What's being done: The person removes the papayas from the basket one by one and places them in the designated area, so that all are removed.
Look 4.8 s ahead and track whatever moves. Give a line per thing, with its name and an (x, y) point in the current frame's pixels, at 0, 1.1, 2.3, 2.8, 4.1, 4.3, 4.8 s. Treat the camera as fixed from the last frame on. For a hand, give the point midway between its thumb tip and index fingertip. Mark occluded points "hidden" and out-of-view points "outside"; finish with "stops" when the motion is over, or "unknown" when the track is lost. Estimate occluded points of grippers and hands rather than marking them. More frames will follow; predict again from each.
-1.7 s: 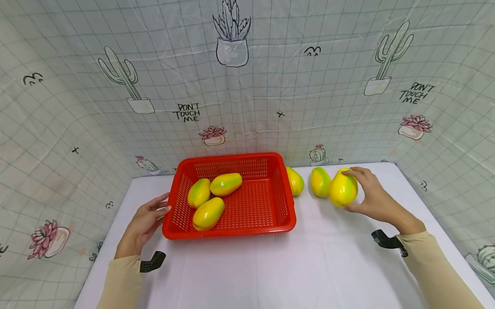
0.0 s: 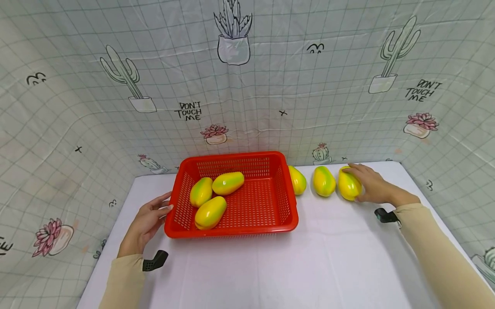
right hand: (349, 185) (328, 171) (259, 185) (230, 195) (218, 211) stops

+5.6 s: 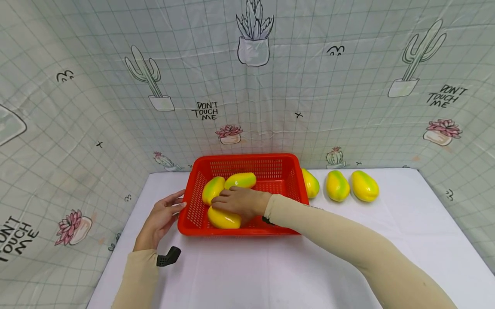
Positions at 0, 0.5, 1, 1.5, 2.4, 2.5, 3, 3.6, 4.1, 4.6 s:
yellow-green papaya: (224, 217) (227, 217) (238, 210) (255, 196) (309, 178) (312, 179) (326, 189) (327, 209) (325, 216) (322, 216)
right hand: (228, 215) (229, 216) (237, 209) (255, 195) (309, 179) (314, 180) (327, 190) (329, 208) (326, 214) (319, 216)

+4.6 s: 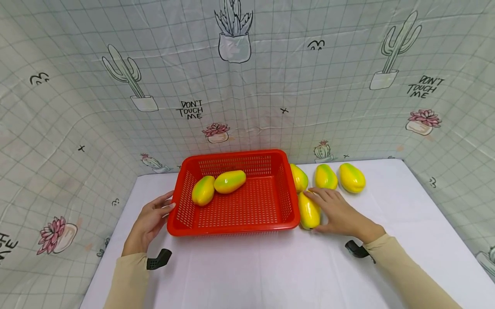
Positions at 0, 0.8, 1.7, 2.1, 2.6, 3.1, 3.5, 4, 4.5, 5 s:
yellow-green papaya: (309, 209) (307, 210) (294, 214) stops
yellow-green papaya: (230, 181) (230, 181) (230, 181) (230, 181) (230, 181) (230, 181) (228, 183) (228, 183) (224, 191) (226, 193)
right hand: (309, 210) (309, 210) (301, 181) (281, 175) (256, 178) (239, 182) (233, 185) (233, 187) (226, 192) (224, 193)

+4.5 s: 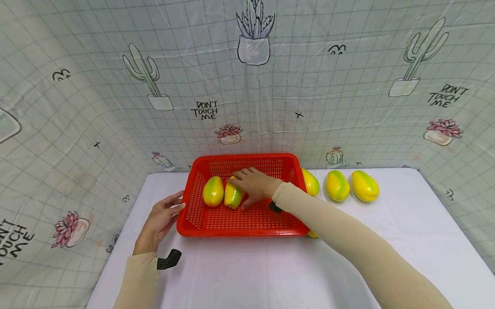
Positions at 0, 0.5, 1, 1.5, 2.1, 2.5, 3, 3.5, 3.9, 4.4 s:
yellow-green papaya: (234, 193) (236, 195) (240, 201) (248, 197) (263, 192) (273, 187) (296, 179) (323, 179) (339, 191) (347, 209)
right hand: (236, 194) (234, 195) (238, 201) (246, 198) (261, 196) (271, 191) (294, 182) (322, 183) (336, 193) (344, 211)

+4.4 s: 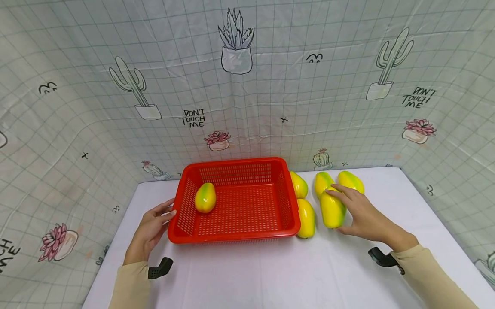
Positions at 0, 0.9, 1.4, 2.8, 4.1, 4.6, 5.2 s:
yellow-green papaya: (333, 208) (330, 217) (326, 217) stops
right hand: (331, 210) (329, 219) (328, 219) (289, 195) (231, 194) (220, 194) (211, 195)

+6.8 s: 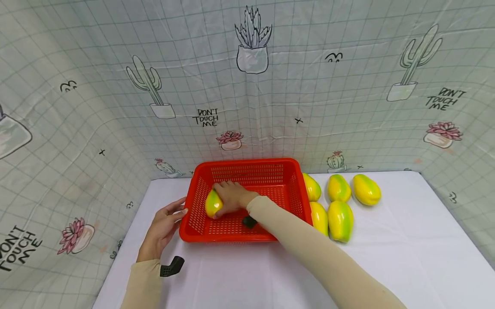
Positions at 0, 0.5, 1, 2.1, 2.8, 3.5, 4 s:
yellow-green papaya: (214, 203) (229, 198) (244, 194) (304, 182) (347, 194) (373, 210) (374, 220)
right hand: (216, 202) (228, 198) (244, 193) (303, 183) (347, 195) (371, 211) (370, 221)

